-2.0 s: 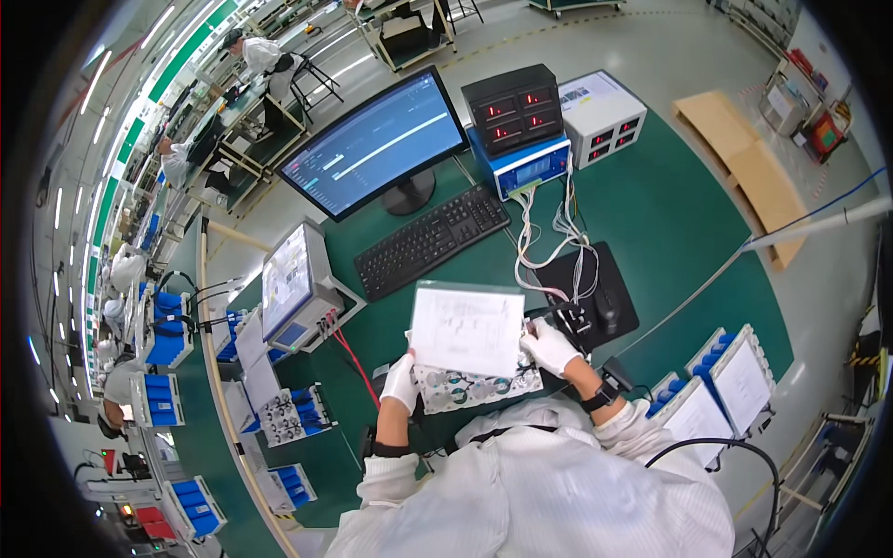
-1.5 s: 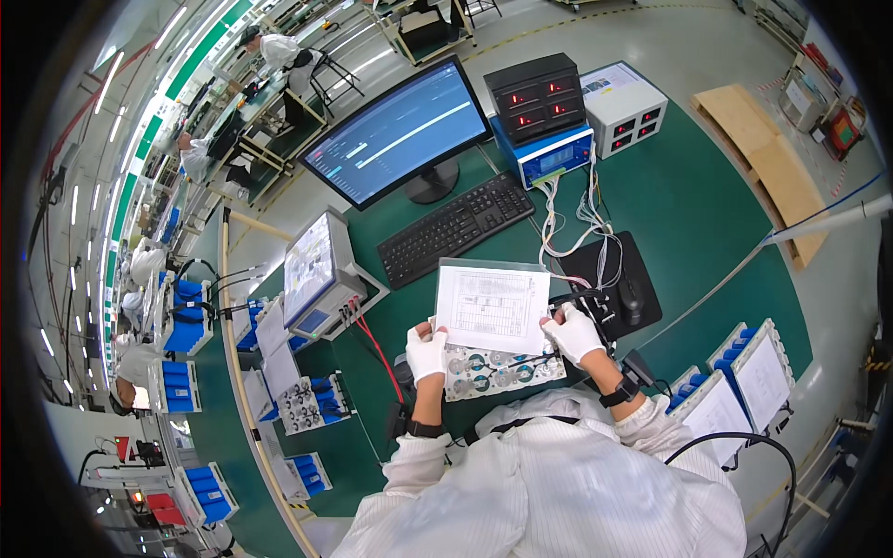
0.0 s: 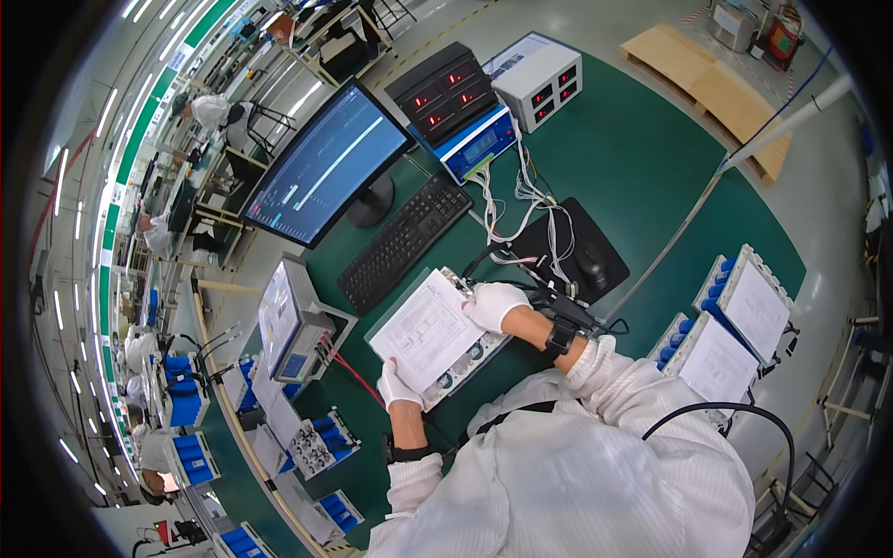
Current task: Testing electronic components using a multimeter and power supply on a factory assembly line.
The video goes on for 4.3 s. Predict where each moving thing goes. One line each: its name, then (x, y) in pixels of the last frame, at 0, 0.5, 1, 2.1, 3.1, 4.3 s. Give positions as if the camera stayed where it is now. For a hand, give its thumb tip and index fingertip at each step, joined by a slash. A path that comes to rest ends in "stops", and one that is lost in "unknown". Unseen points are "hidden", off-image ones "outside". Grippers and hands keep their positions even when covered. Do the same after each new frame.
white test cable harness with connectors: (541, 259) (541, 259) (531, 239) (501, 192) (502, 195) (554, 276)
left hand: (391, 357)/(397, 349) (374, 343)/(366, 331) (510, 250)/(498, 254) (498, 208)/(491, 217) (503, 207)/(499, 209) (551, 283)/(541, 287)
right hand: (468, 304)/(482, 304) (538, 310)/(541, 309) (549, 238)/(551, 234) (518, 179)/(503, 177) (511, 181)/(497, 178) (568, 284)/(571, 274)

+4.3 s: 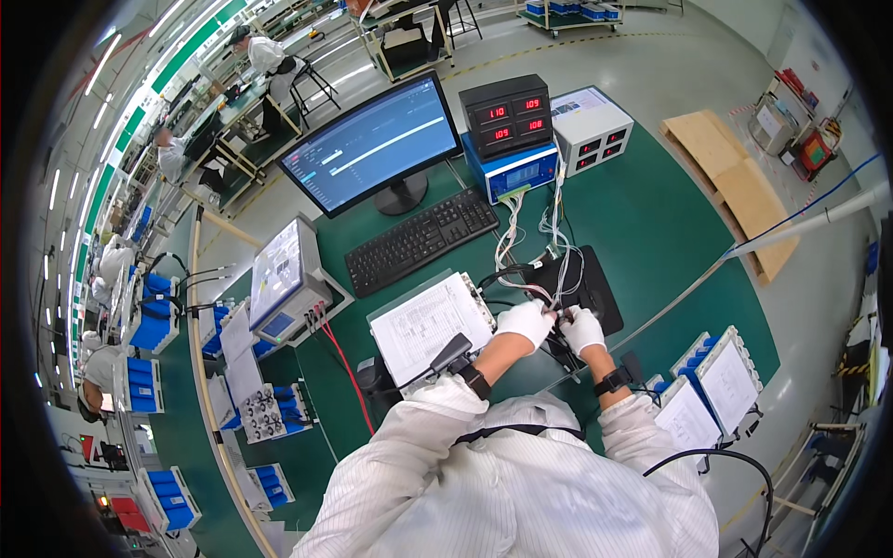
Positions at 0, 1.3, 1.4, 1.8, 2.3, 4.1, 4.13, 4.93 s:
white test cable harness with connectors: (558, 310) (549, 295) (548, 296) (552, 293) stops
left hand: (555, 315)/(543, 317) (540, 312)/(539, 337) (541, 312)/(540, 337) (544, 312)/(540, 335) (545, 312)/(543, 332) (399, 394)/(375, 383) (398, 394)/(375, 384) (389, 404)/(387, 397)
right hand: (564, 322)/(569, 314) (552, 280)/(535, 283) (551, 282)/(534, 285) (552, 280)/(537, 285) (550, 277)/(535, 284) (591, 314)/(598, 290) stops

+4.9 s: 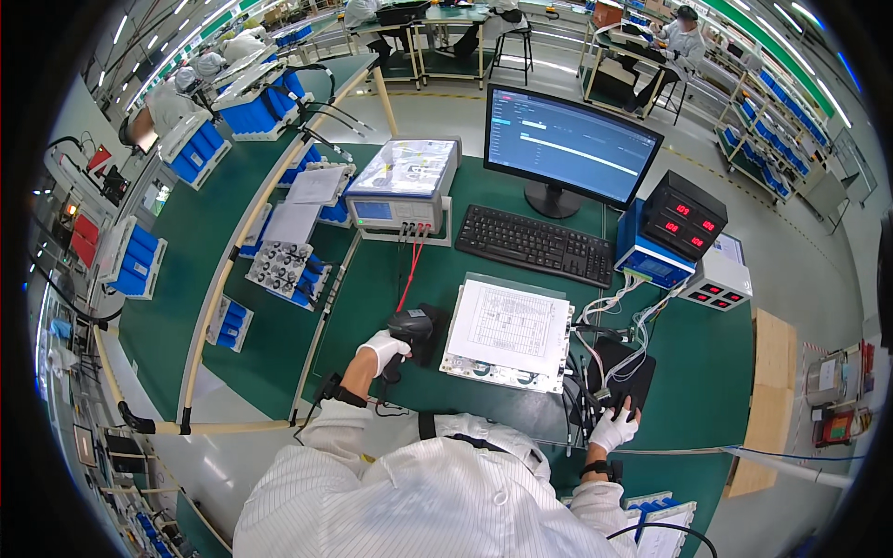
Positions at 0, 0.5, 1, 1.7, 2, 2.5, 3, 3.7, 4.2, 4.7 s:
left hand: (408, 351)/(410, 344) (423, 338)/(411, 322) (459, 331)/(454, 312) (474, 338)/(468, 319) stops

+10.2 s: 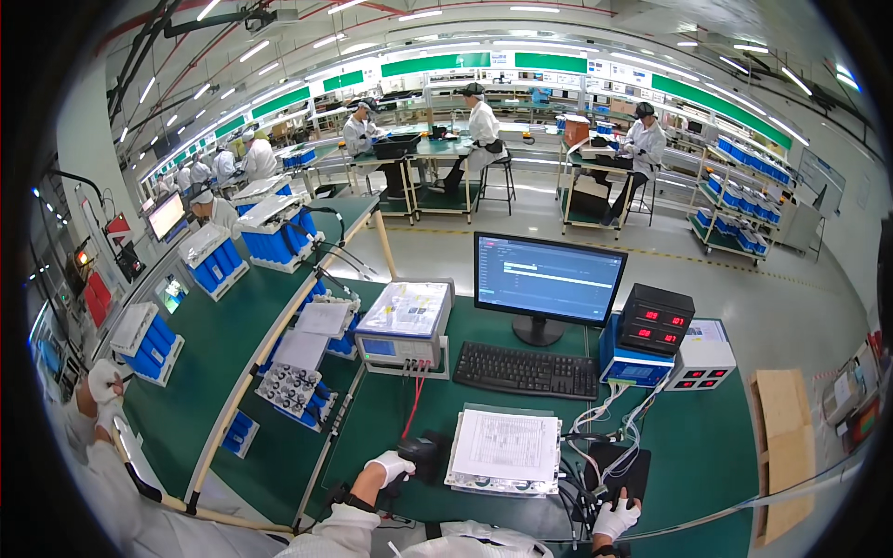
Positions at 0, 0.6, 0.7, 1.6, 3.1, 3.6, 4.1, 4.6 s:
white test cable harness with connectors: (606, 472) (606, 472) (606, 472) (606, 472) (606, 472) (606, 472) (606, 472) (613, 436)
left hand: (414, 469)/(414, 469) (427, 463)/(413, 449) (426, 459)/(409, 444) (469, 450)/(461, 440) (463, 455)/(457, 442) (465, 454)/(458, 440) (464, 455)/(457, 440) (445, 447)/(442, 431)
right hand: (611, 506)/(627, 490) (612, 506)/(627, 490) (613, 506)/(627, 490) (600, 489)/(613, 481) (615, 506)/(629, 492) (616, 506)/(630, 492) (624, 502)/(640, 488) (626, 423)/(618, 419)

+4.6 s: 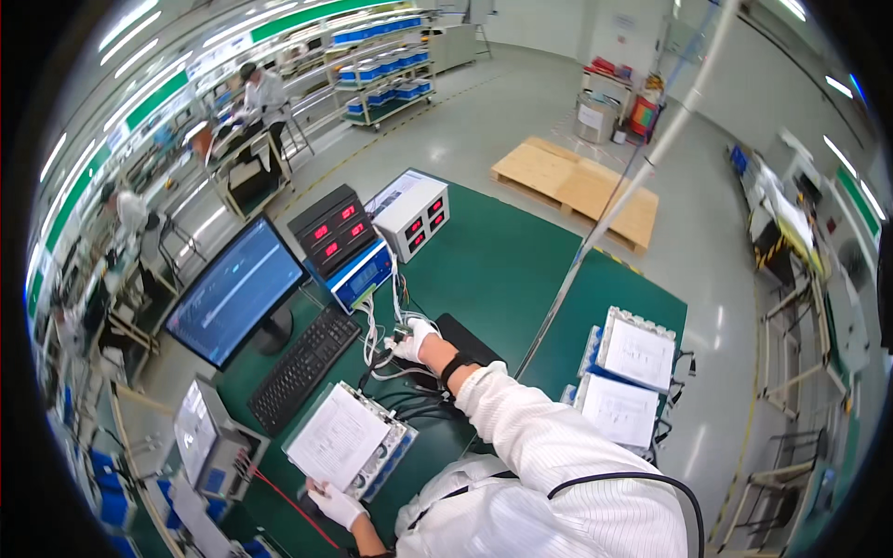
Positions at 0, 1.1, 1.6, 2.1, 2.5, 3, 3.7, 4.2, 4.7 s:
battery module with blue cells and white frame: (354, 446) (354, 446) (354, 446) (354, 446) (354, 446) (355, 443) (354, 472) (374, 472) (429, 442)
printed sheet in clear sleeve: (338, 438) (338, 438) (338, 438) (338, 438) (338, 438) (344, 438) (348, 449) (378, 456) (441, 412)
white test cable harness with connectors: (400, 340) (409, 320) (441, 341) (422, 327) (426, 328) (440, 351) stops
left hand: (325, 486)/(310, 479) (336, 472)/(323, 469) (337, 473)/(325, 470) (336, 469)/(324, 467) (336, 474)/(323, 471) (321, 475)/(323, 468) (283, 414)/(299, 426) (323, 421)/(323, 429) (307, 556)/(306, 549)
right hand: (402, 318)/(392, 323) (414, 294)/(409, 303) (463, 362)/(464, 366) (461, 323)/(461, 320) (453, 310)/(437, 319) (388, 382)/(393, 379) (379, 498)/(384, 506) (404, 528)/(402, 526) (481, 473)/(483, 472)

